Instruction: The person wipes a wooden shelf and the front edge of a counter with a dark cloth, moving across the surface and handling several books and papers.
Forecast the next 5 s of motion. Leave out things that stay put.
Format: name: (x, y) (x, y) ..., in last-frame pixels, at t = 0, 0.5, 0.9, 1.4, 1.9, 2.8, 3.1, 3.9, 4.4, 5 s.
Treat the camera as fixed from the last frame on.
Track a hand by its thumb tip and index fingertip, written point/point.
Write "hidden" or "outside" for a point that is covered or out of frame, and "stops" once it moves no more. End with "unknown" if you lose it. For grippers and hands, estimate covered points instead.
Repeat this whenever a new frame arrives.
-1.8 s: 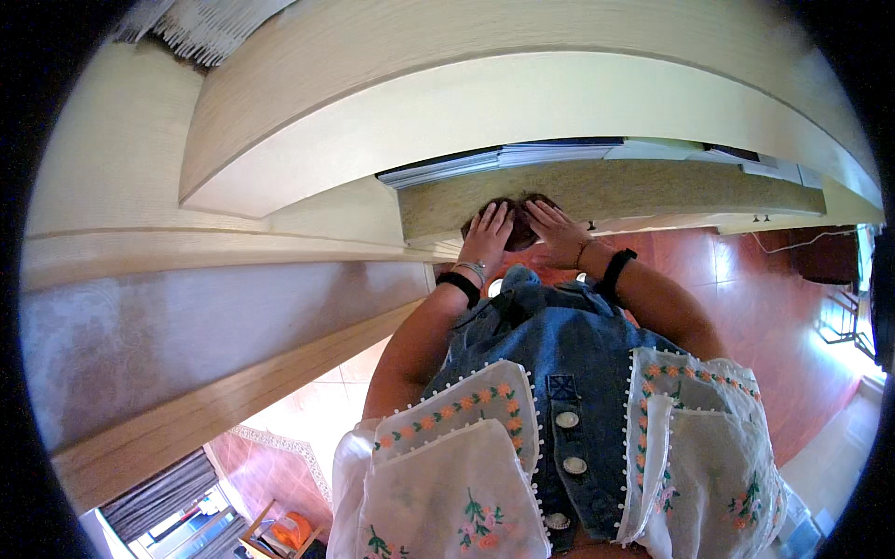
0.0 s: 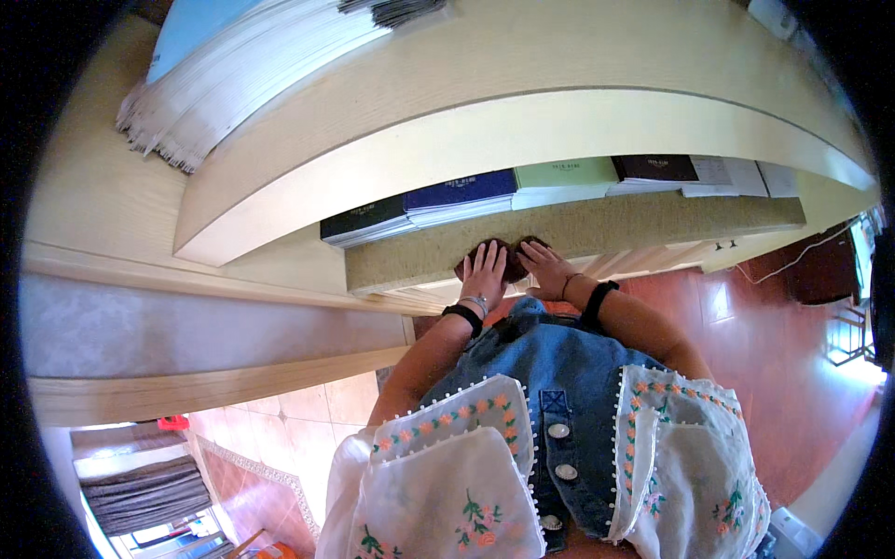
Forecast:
dark brown cloth: (512, 260) (510, 246) (530, 247) (565, 256) (566, 239) (584, 248) (587, 247) (607, 230) (637, 242) (644, 226)
left hand: (504, 282)/(502, 248) (515, 261)/(498, 226) (526, 260)/(515, 224) (551, 273)/(558, 242) (566, 264)/(559, 226) (573, 261)/(583, 246) (578, 260)/(587, 245) (607, 247)/(600, 223) (625, 259)/(630, 240) (645, 235)/(637, 206)
right hand: (529, 291)/(521, 254) (518, 263)/(514, 227) (542, 265)/(536, 229) (573, 288)/(572, 249) (566, 259)/(572, 221) (582, 276)/(597, 238) (585, 275)/(599, 235) (612, 252)/(611, 212) (647, 274)/(644, 230) (653, 242)/(647, 205)

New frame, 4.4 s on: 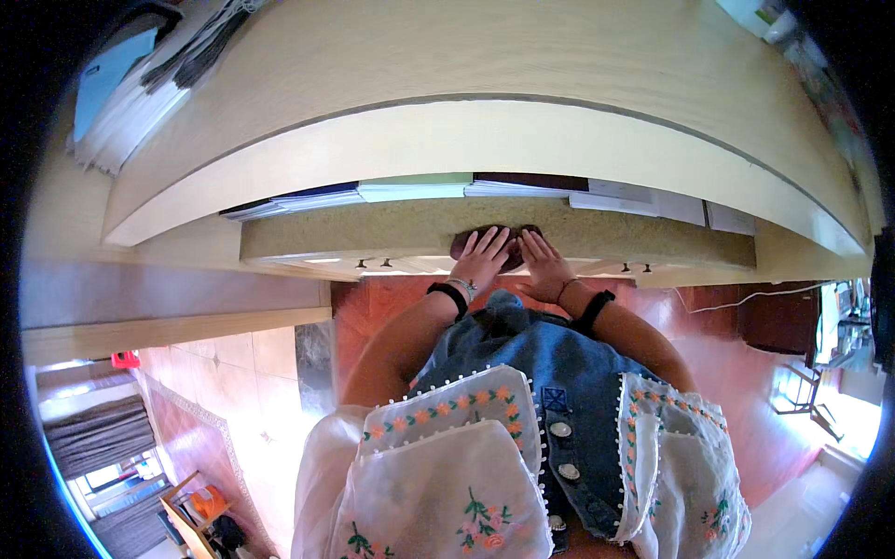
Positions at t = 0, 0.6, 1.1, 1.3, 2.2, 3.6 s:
dark brown cloth: (512, 249) (526, 232) (553, 246) (570, 249) (584, 251) (622, 246)
left hand: (496, 264)/(505, 245) (525, 241)/(524, 210) (542, 261)/(555, 233) (556, 266)/(569, 238) (564, 259)/(580, 246) (616, 261)/(615, 241)
right hand: (516, 285)/(522, 237) (533, 251)/(536, 209) (558, 277)/(564, 237) (571, 282)/(578, 243) (587, 274)/(594, 244) unknown

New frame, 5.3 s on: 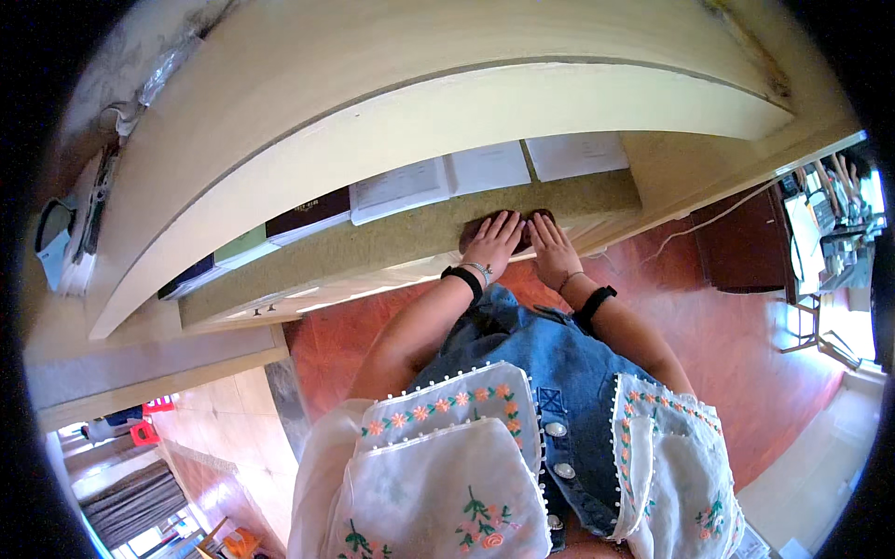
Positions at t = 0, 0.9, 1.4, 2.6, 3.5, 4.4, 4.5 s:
dark brown cloth: (523, 232) (532, 227) (533, 223) (562, 216) (593, 213) (586, 198) (586, 197)
left hand: (506, 249)/(521, 221) (525, 232)/(527, 210) (527, 243)/(526, 210) (551, 225)/(557, 203) (587, 229)/(589, 200) (594, 217)/(590, 190) (593, 219)/(590, 192)
right hand: (535, 258)/(532, 221) (533, 235)/(541, 198) (532, 234)/(539, 199) (574, 230)/(570, 198) (602, 233)/(601, 199) (594, 203)/(603, 175) (596, 206)/(605, 177)

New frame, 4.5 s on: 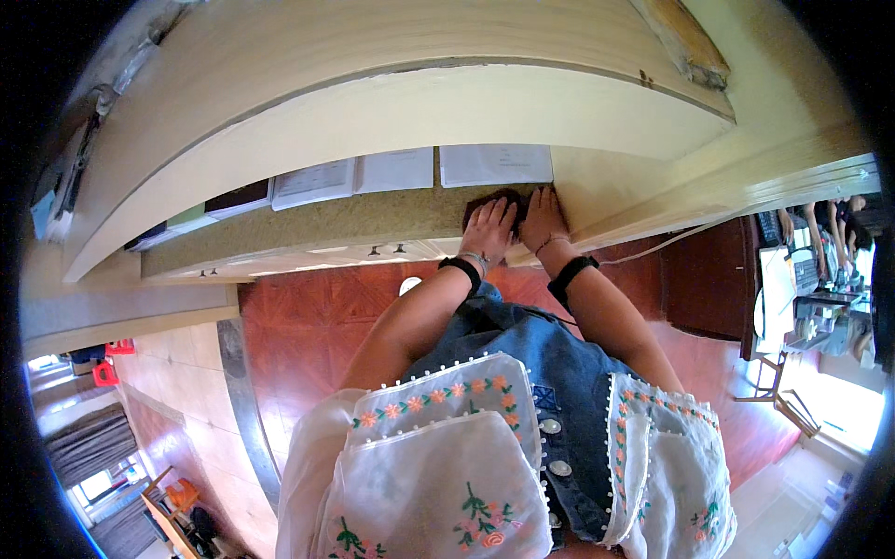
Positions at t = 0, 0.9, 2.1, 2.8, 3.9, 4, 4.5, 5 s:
dark brown cloth: (509, 208) (503, 212) (485, 225) (427, 229) (333, 232) (331, 233) (326, 234) (319, 237)
left hand: (510, 233)/(512, 204) (506, 237)/(514, 213) (482, 245)/(492, 223) (425, 240)/(432, 221) (327, 243)/(328, 224) (327, 243)/(328, 224) (326, 245)/(325, 226) (320, 253)/(320, 231)
right hand: (521, 218)/(538, 189) (521, 220)/(537, 189) (503, 258)/(507, 222) (452, 238)/(445, 213) (353, 238)/(346, 216) (353, 238)/(344, 216) (342, 247)/(334, 220) (334, 253)/(322, 223)

